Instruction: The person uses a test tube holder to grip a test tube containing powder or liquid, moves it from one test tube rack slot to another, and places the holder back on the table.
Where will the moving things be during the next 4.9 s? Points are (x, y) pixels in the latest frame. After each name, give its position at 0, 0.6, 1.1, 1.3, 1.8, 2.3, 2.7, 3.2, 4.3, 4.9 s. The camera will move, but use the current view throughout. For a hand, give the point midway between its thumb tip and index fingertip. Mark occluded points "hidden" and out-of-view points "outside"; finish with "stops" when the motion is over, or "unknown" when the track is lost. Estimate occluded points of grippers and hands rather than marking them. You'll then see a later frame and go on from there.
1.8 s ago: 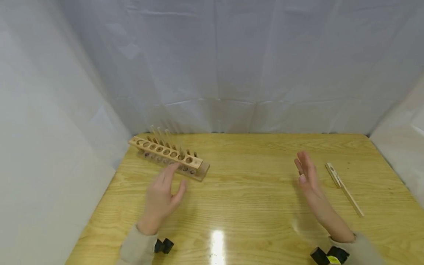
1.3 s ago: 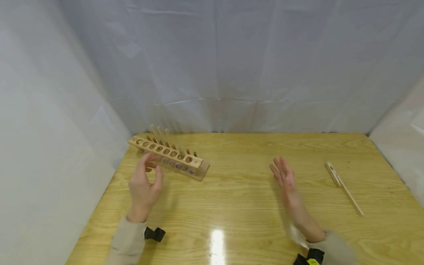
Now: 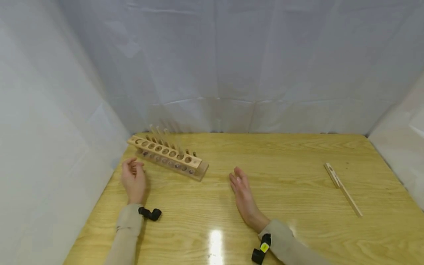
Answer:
wooden test tube rack: (168, 155) (168, 155) (168, 155) (168, 155) (168, 156) (167, 156) (169, 157) (170, 157) (178, 158) (182, 158)
glass test tube with dark contents: (180, 154) (180, 154) (180, 154) (180, 154) (180, 154) (181, 154) (182, 154) (185, 155) (196, 154) (202, 153)
left hand: (133, 160) (131, 154) (125, 150) (125, 148) (128, 147) (127, 148) (127, 149) (127, 151) (130, 155) (135, 155)
right hand: (231, 172) (220, 171) (212, 173) (209, 174) (203, 173) (201, 173) (203, 173) (205, 173) (216, 169) (223, 168)

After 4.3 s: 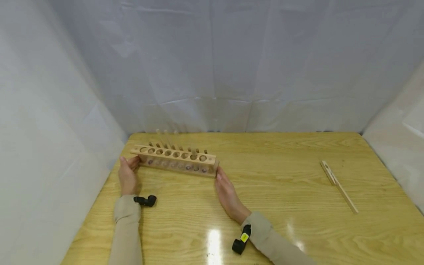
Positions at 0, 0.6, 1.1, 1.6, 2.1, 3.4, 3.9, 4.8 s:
wooden test tube rack: (176, 159) (180, 159) (181, 159) (185, 160) (191, 161) (209, 161) (215, 160) (226, 159)
glass test tube with dark contents: (194, 155) (200, 154) (201, 154) (206, 154) (212, 154) (232, 154) (237, 153) (249, 152)
left hand: (128, 157) (133, 156) (133, 156) (137, 158) (140, 159) (158, 161) (164, 160) (175, 159)
right hand: (214, 169) (221, 167) (221, 167) (227, 167) (233, 167) (254, 166) (260, 164) unknown

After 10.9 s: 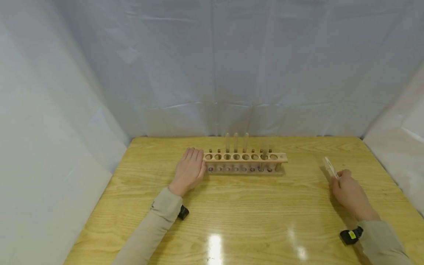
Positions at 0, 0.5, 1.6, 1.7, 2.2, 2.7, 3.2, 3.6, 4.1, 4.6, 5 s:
wooden test tube holder clamp: (338, 179) (336, 171) (325, 158) (323, 156) (315, 149) (309, 144) (301, 142) (296, 143) (290, 144) (288, 145) (287, 145)
right hand: (327, 175) (323, 166) (309, 160) (307, 158) (299, 153) (294, 149) (287, 145) (281, 146) (278, 149) stops

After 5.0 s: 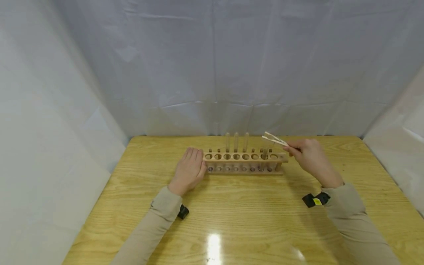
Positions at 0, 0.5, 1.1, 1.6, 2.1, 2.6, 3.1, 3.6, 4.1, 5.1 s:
wooden test tube holder clamp: (287, 145) (286, 149) (284, 154) (283, 155) (283, 155) (283, 154) (285, 150) (286, 146) (289, 142) (280, 137)
glass test tube with dark contents: (265, 155) (265, 155) (265, 155) (264, 156) (264, 156) (264, 154) (265, 152) (266, 148) (268, 142) (258, 140)
right hand: (276, 148) (274, 150) (272, 155) (271, 155) (270, 155) (270, 156) (271, 153) (273, 149) (274, 143) (266, 140)

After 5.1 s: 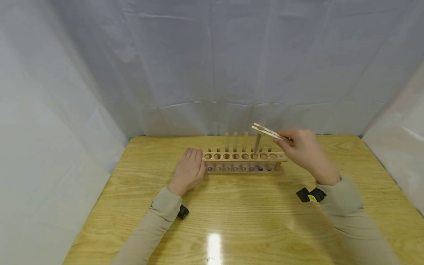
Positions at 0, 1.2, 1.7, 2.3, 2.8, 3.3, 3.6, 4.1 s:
wooden test tube holder clamp: (280, 137) (274, 151) (273, 154) (273, 155) (272, 155) (273, 153) (273, 150) (274, 145)
glass test tube with dark contents: (258, 139) (254, 152) stops
right hand: (265, 140) (260, 153) (260, 157) (261, 157) (260, 158) (260, 154) (261, 151) (262, 148)

